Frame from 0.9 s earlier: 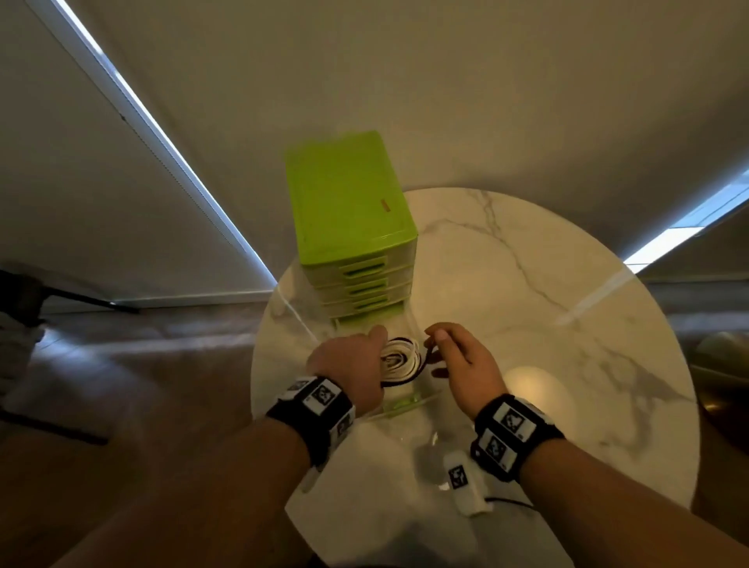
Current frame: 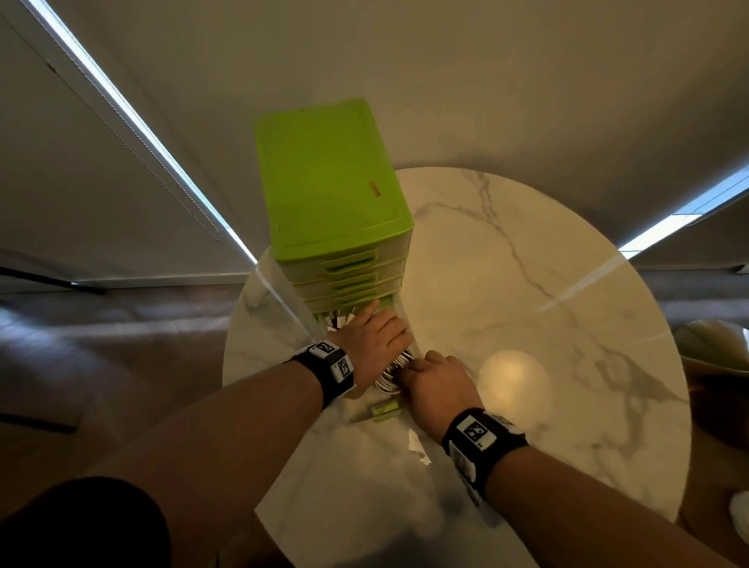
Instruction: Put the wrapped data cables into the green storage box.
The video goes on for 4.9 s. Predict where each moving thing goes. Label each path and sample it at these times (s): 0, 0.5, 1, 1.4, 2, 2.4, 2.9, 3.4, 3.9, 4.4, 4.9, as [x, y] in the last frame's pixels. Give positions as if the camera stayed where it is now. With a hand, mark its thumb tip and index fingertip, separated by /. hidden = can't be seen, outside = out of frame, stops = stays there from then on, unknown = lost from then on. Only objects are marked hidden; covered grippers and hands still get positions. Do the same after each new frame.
bundle of coiled white and black data cables: [384, 357] [358, 356] [352, 369] [351, 360] [342, 367] [347, 365] [356, 363] [359, 366] [356, 377] [351, 379] [341, 365]
left hand: [370, 369]/[402, 335] [361, 389]/[380, 343] [362, 387]/[369, 365] [352, 387]/[366, 354] [354, 396]/[353, 347] [368, 391]/[352, 335] [367, 387]/[349, 334] [375, 390]/[357, 321] [360, 368]/[358, 342] [348, 284]/[339, 204] [333, 277]/[338, 218]
right hand: [407, 393]/[401, 392] [398, 368]/[399, 370] [387, 364]/[365, 342] [380, 365]/[374, 348] [377, 374]/[368, 328] [376, 363]/[370, 324] [372, 387]/[365, 335] [368, 395]/[357, 336] [367, 394]/[356, 332] [365, 389]/[355, 334] [382, 410]/[355, 329]

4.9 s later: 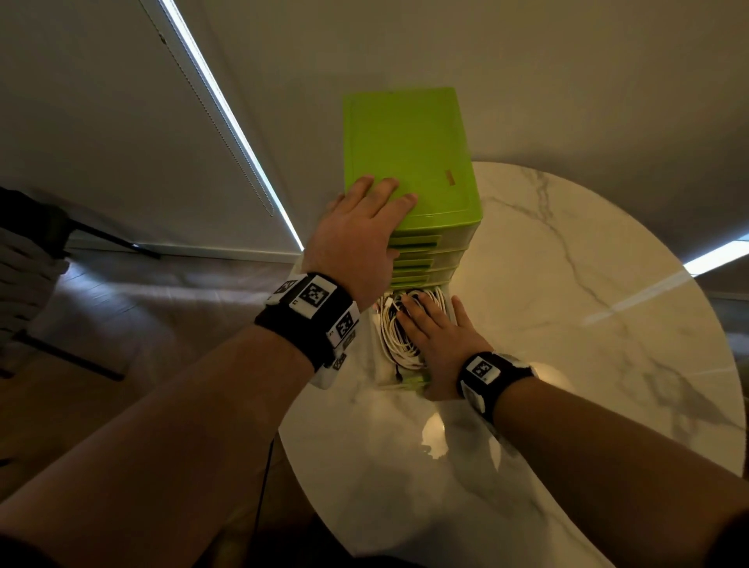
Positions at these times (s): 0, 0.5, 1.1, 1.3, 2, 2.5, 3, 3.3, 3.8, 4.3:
bundle of coiled white and black data cables: [403, 329] [397, 316] [406, 311] [410, 309] [410, 286] [410, 286] [410, 286] [410, 286] [410, 286] hidden
clear plastic drawer with green handle: [407, 341] [408, 339] [410, 342] [411, 338] [412, 329] [415, 314] [412, 315] [408, 307] [411, 303] [412, 300]
green storage box with drawers: [410, 191] [418, 199] [416, 201] [417, 197] [419, 191] [418, 189] [420, 186] [420, 184] [415, 185] [422, 201]
left hand: [394, 252]/[406, 195] [402, 328]/[332, 275] [402, 341]/[362, 292] [400, 336]/[363, 291] [382, 283]/[372, 261] [377, 281]/[373, 263] [389, 254]/[380, 207] [374, 240]/[378, 206] [400, 332]/[357, 253] [389, 295]/[367, 273]
right hand: [419, 390]/[401, 310] [416, 334]/[406, 306] [428, 318]/[448, 308] [404, 362]/[445, 291] [422, 369]/[459, 276] [424, 339]/[462, 254] [430, 350]/[418, 336] [427, 335]/[411, 324] [414, 332]/[456, 255] [421, 299]/[458, 281]

